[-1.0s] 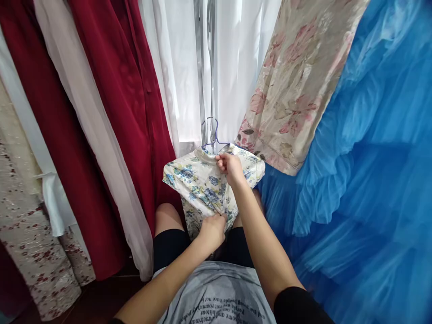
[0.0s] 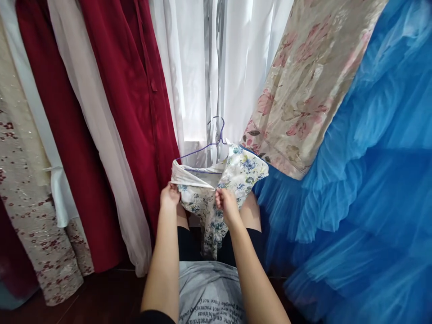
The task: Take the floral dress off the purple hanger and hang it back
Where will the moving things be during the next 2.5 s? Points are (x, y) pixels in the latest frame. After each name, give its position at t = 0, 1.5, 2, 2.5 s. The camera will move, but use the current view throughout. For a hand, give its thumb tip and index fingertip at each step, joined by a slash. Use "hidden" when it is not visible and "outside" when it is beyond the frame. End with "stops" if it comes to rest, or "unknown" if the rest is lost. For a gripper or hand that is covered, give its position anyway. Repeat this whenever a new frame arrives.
white dress with blue flowers: (216, 193) (242, 237) (223, 222) (210, 196)
left hand: (173, 178)/(172, 182) (224, 205)/(237, 218) (192, 200)/(189, 198) (185, 165)/(184, 165)
right hand: (220, 189)/(220, 195) (245, 215)/(237, 207) (250, 206)/(247, 190) (235, 174)/(230, 172)

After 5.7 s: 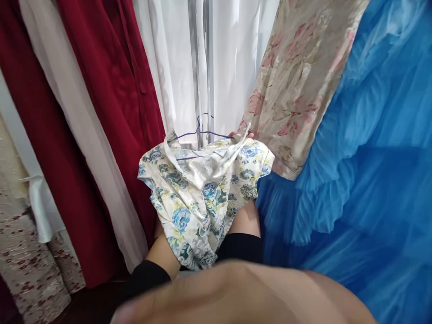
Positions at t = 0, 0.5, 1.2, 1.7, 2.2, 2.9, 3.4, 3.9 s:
white dress with blue flowers: hidden (192, 202) (195, 209) (196, 199) (196, 195) (197, 203) (206, 200) (211, 237)

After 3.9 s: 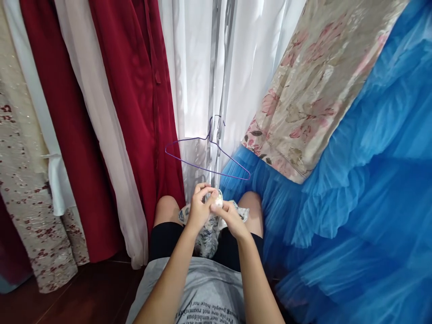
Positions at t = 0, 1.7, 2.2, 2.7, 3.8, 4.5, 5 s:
white dress with blue flowers: (211, 227) (210, 191) (207, 190) (209, 194) (137, 230) (218, 190) (213, 192)
purple wire hanger: (208, 151) (208, 146) (206, 145) (207, 147) (152, 163) (226, 141) (211, 148)
left hand: (217, 191)/(218, 192) (169, 166)/(171, 165) (174, 158)/(175, 153) (183, 141)/(179, 142) (175, 131)/(175, 151) (178, 157)/(195, 165) (192, 205)/(191, 201)
right hand: (213, 201)/(212, 211) (232, 155)/(222, 150) (229, 156)/(220, 151) (233, 161)/(233, 162) (209, 163)/(206, 156) (273, 162)/(272, 166) (262, 163)/(258, 169)

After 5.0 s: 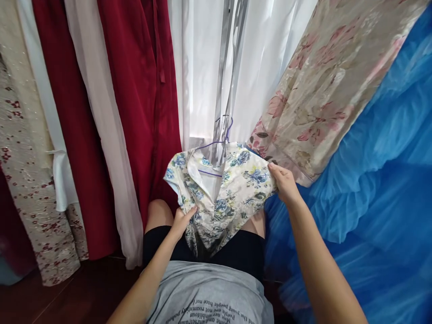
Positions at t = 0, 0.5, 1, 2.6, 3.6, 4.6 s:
white dress with blue flowers: (219, 193) (217, 196) (223, 193) (230, 197) (244, 239) (209, 194)
purple wire hanger: (221, 149) (228, 150) (228, 150) (228, 150) (228, 150) (233, 154)
left hand: (197, 207)/(195, 202) (201, 220)/(198, 215) (225, 216)/(225, 214) (205, 192)/(205, 196) (214, 239)/(206, 236) (199, 154)/(200, 151)
right hand: (270, 165)/(265, 171) (230, 204)/(226, 214) (226, 213)/(224, 223) (250, 193)/(247, 197) (264, 231)/(256, 225) (227, 179)/(226, 182)

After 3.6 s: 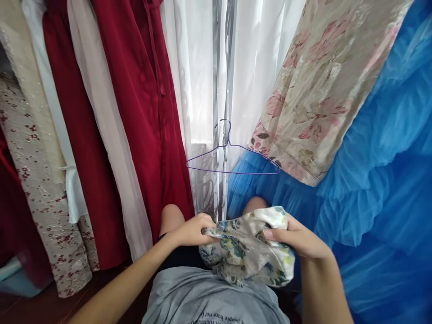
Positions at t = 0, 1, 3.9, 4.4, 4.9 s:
white dress with blue flowers: (248, 245) (212, 199) hidden hidden (207, 203)
purple wire hanger: (231, 155) (230, 158) hidden hidden (215, 154)
left hand: (219, 245)/(211, 242) (200, 159)/(201, 157) unknown
right hand: (266, 235)/(258, 230) (230, 183)/(229, 186) (247, 315)/(215, 256) (235, 241)/(225, 242) (221, 203)/(222, 210)

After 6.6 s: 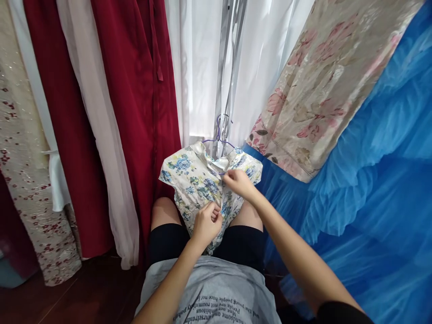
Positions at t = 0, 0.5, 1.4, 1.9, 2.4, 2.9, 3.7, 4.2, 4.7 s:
white dress with blue flowers: (206, 187) (216, 193) (220, 205) (229, 229) (226, 198) (215, 194) (216, 188) (152, 218) (226, 190)
purple wire hanger: (219, 144) (219, 144) (219, 144) (219, 144) (219, 144) (219, 144) (221, 138) (158, 158) (248, 140)
left hand: (219, 215)/(221, 214) (214, 178)/(216, 172) (190, 187)/(190, 193) (229, 207)/(230, 210) (205, 193)/(204, 196) (172, 172)/(175, 171) (196, 142)/(191, 145) (188, 129)/(189, 151) (187, 156)/(200, 161)
right hand: (224, 178)/(228, 184) (225, 152)/(227, 156) (237, 192)/(234, 197) (231, 206)/(228, 213) (249, 152)/(248, 153) (238, 155)/(236, 155) (255, 150)/(256, 153) (220, 160)/(216, 154) (278, 162)/(276, 166)

